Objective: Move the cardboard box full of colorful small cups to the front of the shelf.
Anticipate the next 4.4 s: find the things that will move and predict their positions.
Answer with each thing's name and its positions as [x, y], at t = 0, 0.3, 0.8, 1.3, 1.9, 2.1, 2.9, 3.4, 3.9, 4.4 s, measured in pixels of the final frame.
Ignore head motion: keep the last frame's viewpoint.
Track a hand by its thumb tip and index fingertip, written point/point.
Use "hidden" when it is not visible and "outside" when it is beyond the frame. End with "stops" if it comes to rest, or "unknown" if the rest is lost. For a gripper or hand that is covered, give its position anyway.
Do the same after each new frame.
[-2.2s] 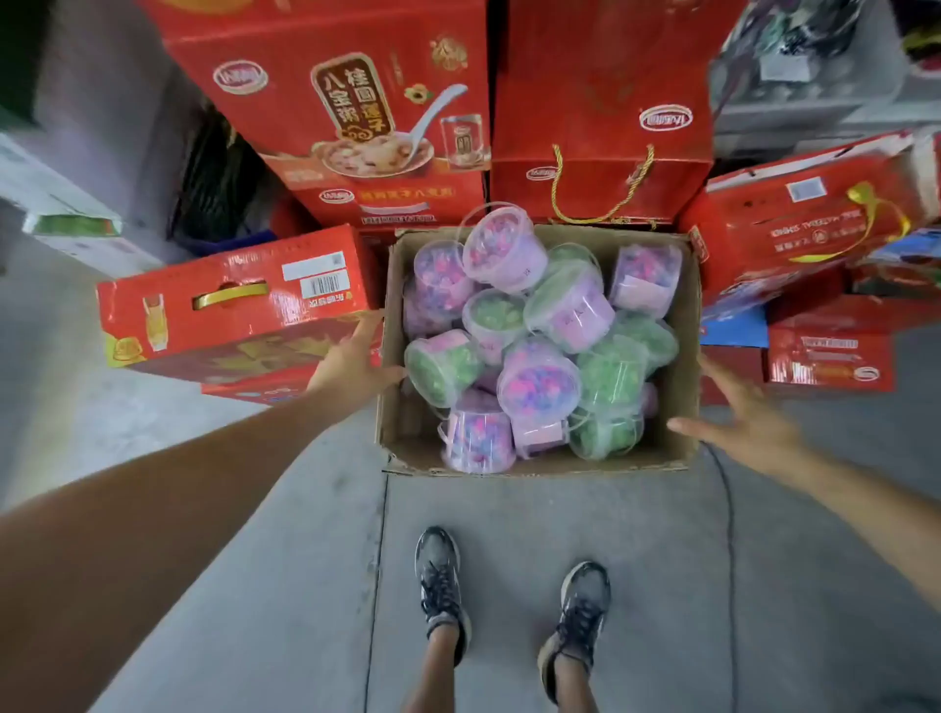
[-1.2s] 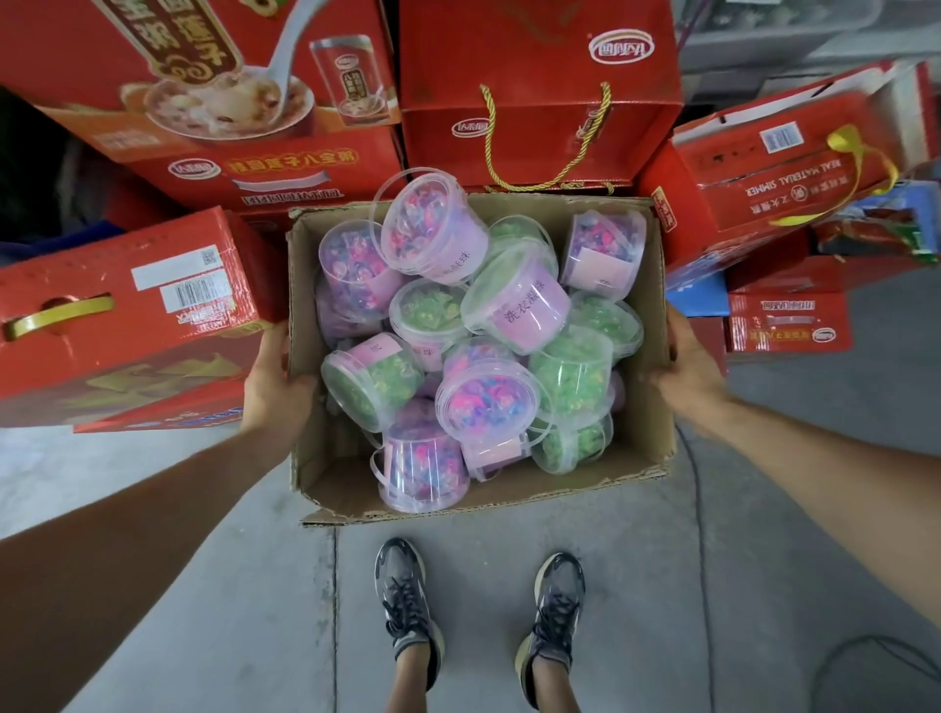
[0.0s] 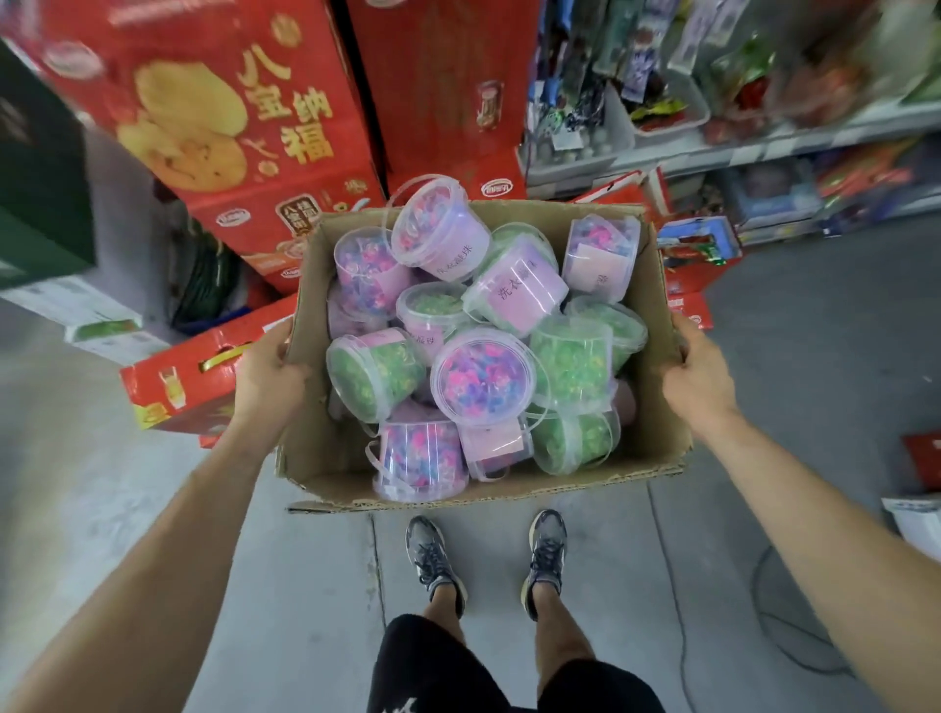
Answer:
open cardboard box: [485, 353] [523, 326] [699, 291] outside outside outside outside outside outside outside
left hand: [306, 376]/[319, 331] [292, 329]/[296, 251] [460, 211]/[506, 128] [779, 117]/[847, 44] outside outside outside outside outside outside
right hand: [665, 371]/[666, 308] [765, 369]/[782, 298] outside outside outside outside outside outside outside outside

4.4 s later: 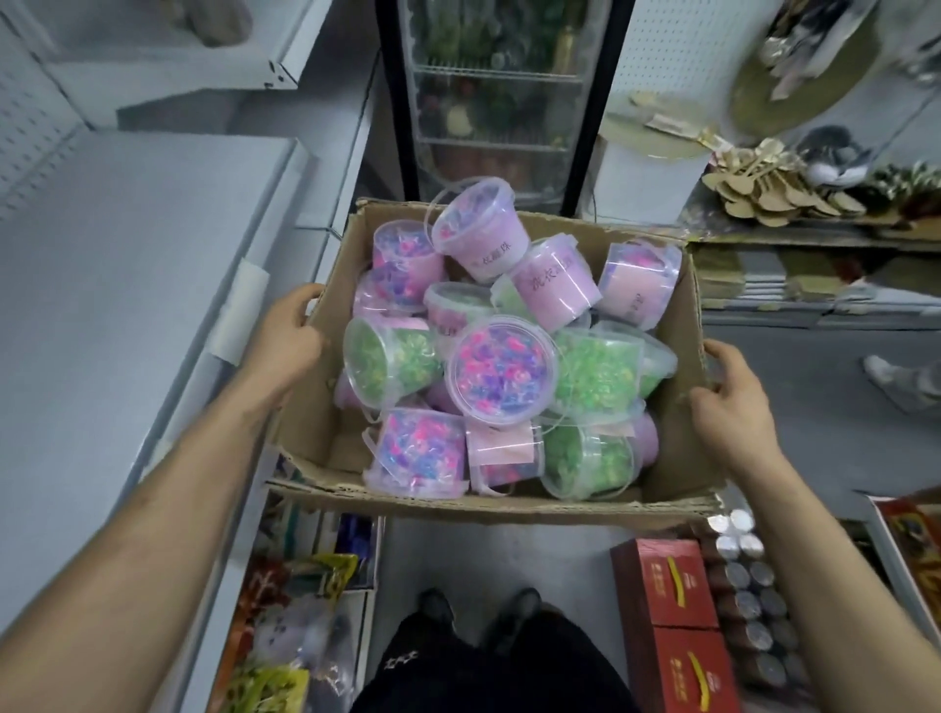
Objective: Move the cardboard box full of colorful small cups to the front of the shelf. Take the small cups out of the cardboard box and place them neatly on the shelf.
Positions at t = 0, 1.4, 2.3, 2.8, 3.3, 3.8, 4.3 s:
open cardboard box: [507, 365] [486, 342] [494, 342] stops
clear cup of green pods: [391, 360] [391, 360] [391, 360] [406, 349] [414, 346] [384, 322] [357, 317]
clear cup of green pods: [547, 284] [547, 284] [547, 284] [516, 298] [515, 302] [485, 281] [439, 270]
left hand: [322, 344]/[347, 303] [347, 314]/[358, 280] [391, 290]/[369, 267] [408, 292]/[380, 322] [416, 302]/[375, 287] [396, 273]/[379, 264] [379, 279]/[360, 267]
right hand: [699, 405]/[699, 347] [613, 321]/[615, 280] [540, 259]/[560, 227] [486, 257]/[510, 234] [486, 265]/[513, 251] [476, 240]/[498, 217] [466, 231]/[476, 206]

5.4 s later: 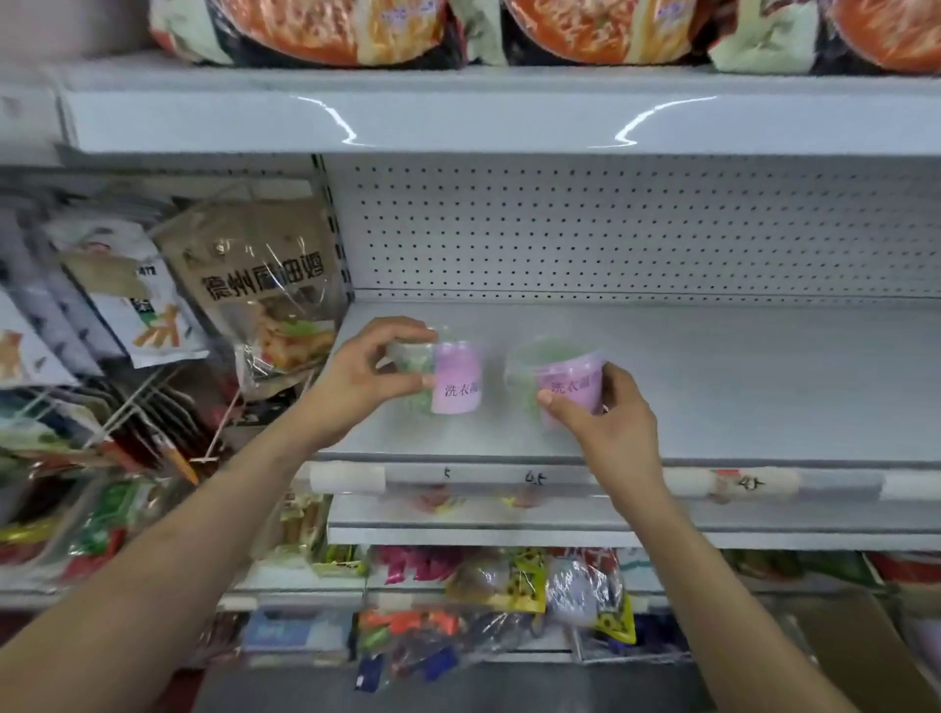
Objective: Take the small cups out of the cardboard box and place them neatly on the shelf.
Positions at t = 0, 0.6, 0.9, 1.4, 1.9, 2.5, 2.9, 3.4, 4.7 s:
clear cup of green pods: [440, 376] [395, 358] [403, 357] [391, 360] [380, 348] [365, 300] [363, 299] [358, 292] [367, 288]
clear cup of green pods: [557, 382] [498, 353] [507, 349] [503, 348] [485, 342] [437, 301] [434, 301] [425, 293] [437, 290]
left hand: [433, 381]/[432, 341] [388, 370]/[391, 337] [389, 364]/[391, 331] [367, 383]/[382, 341] [372, 382]/[375, 329] [365, 323]/[362, 298] [356, 303]/[365, 294] [352, 300]/[364, 289] [555, 399]/[569, 318]
right hand: [547, 395]/[583, 365] [493, 369]/[522, 345] [497, 374]/[518, 349] [516, 384]/[530, 319] [495, 366]/[498, 326] [446, 316]/[452, 298] [469, 307]/[456, 303] [461, 297]/[449, 298] [586, 408]/[645, 335]

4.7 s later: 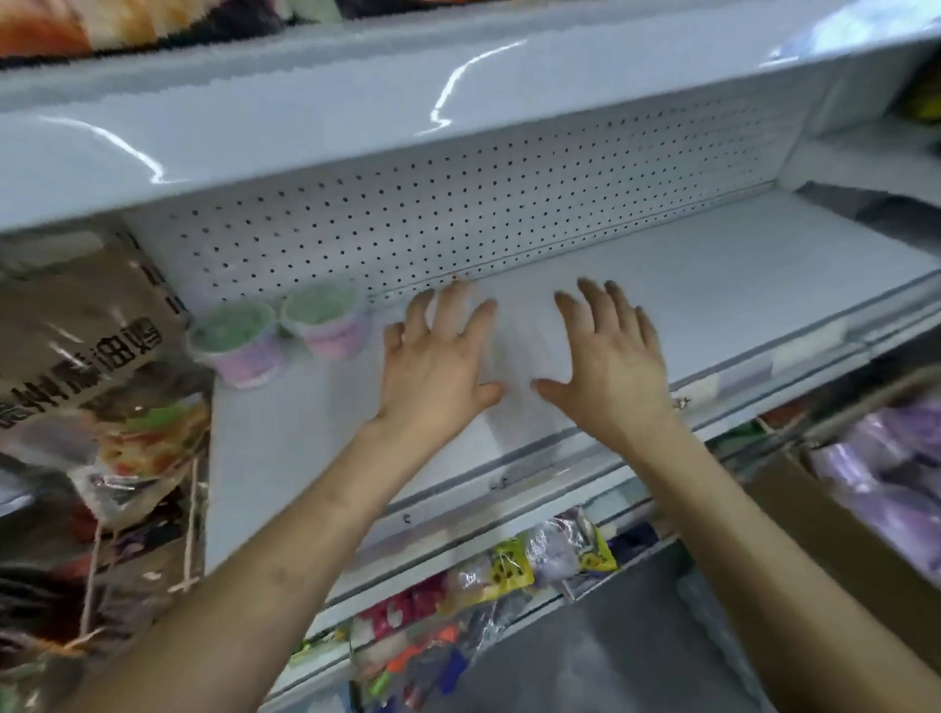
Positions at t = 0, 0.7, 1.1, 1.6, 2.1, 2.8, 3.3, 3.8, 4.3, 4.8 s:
left hand: [501, 394]/[486, 305] outside outside outside outside outside outside outside outside outside
right hand: [533, 392]/[566, 300] outside outside outside outside outside outside outside outside outside

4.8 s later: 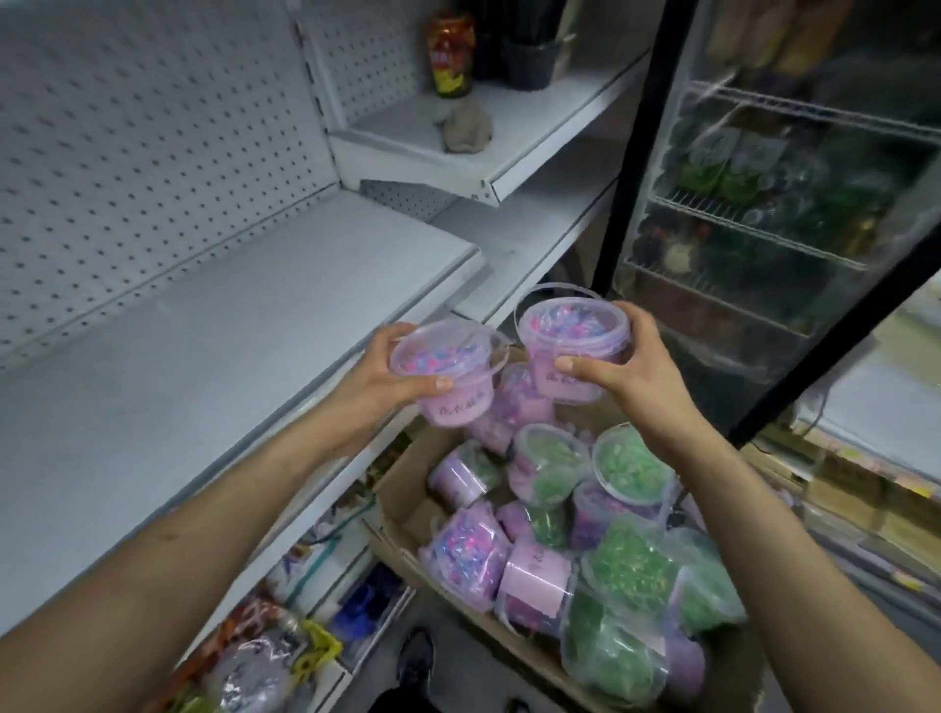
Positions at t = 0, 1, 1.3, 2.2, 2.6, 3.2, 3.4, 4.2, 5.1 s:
clear cup of pink and blue pods: [573, 347] outside outside outside outside outside outside outside outside
clear cup of pink and blue pods: [448, 372] outside outside outside outside outside outside outside outside
left hand: [453, 395]/[424, 335] outside outside outside outside outside outside outside outside
right hand: [556, 369]/[603, 308] outside outside outside outside outside outside outside outside

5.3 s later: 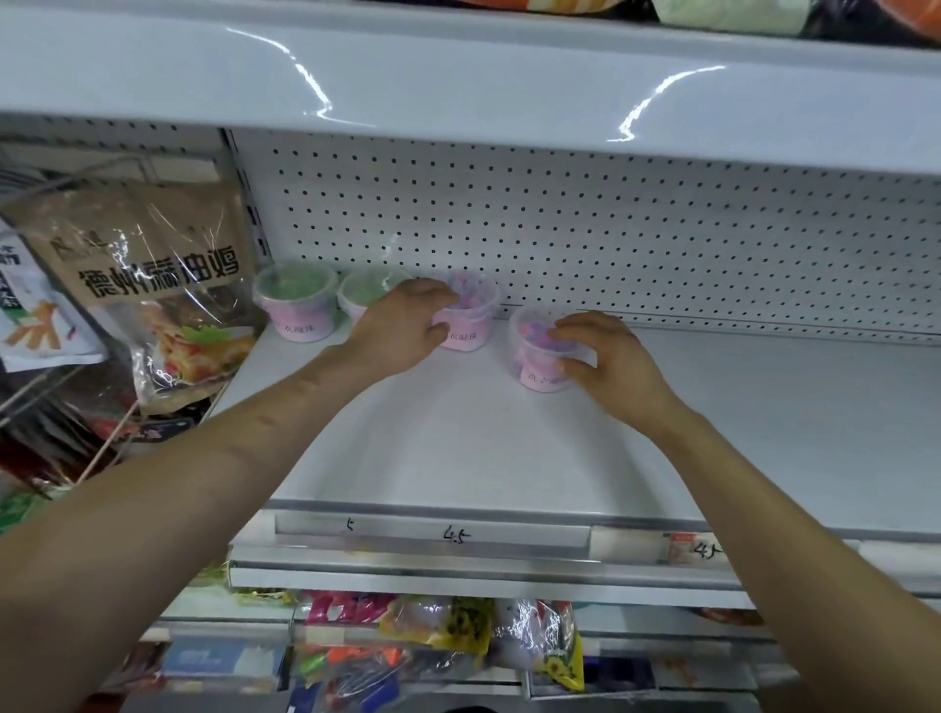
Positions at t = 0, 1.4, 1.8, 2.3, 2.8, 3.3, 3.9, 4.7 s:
clear cup of pink and blue pods: [545, 348] [538, 315] [534, 299] hidden hidden hidden hidden hidden
left hand: [438, 328]/[449, 299] [457, 326]/[457, 294] [577, 401]/[583, 320] outside outside outside outside outside
right hand: [570, 366]/[552, 339] [566, 334]/[551, 312] [607, 405]/[644, 349] outside outside outside outside outside

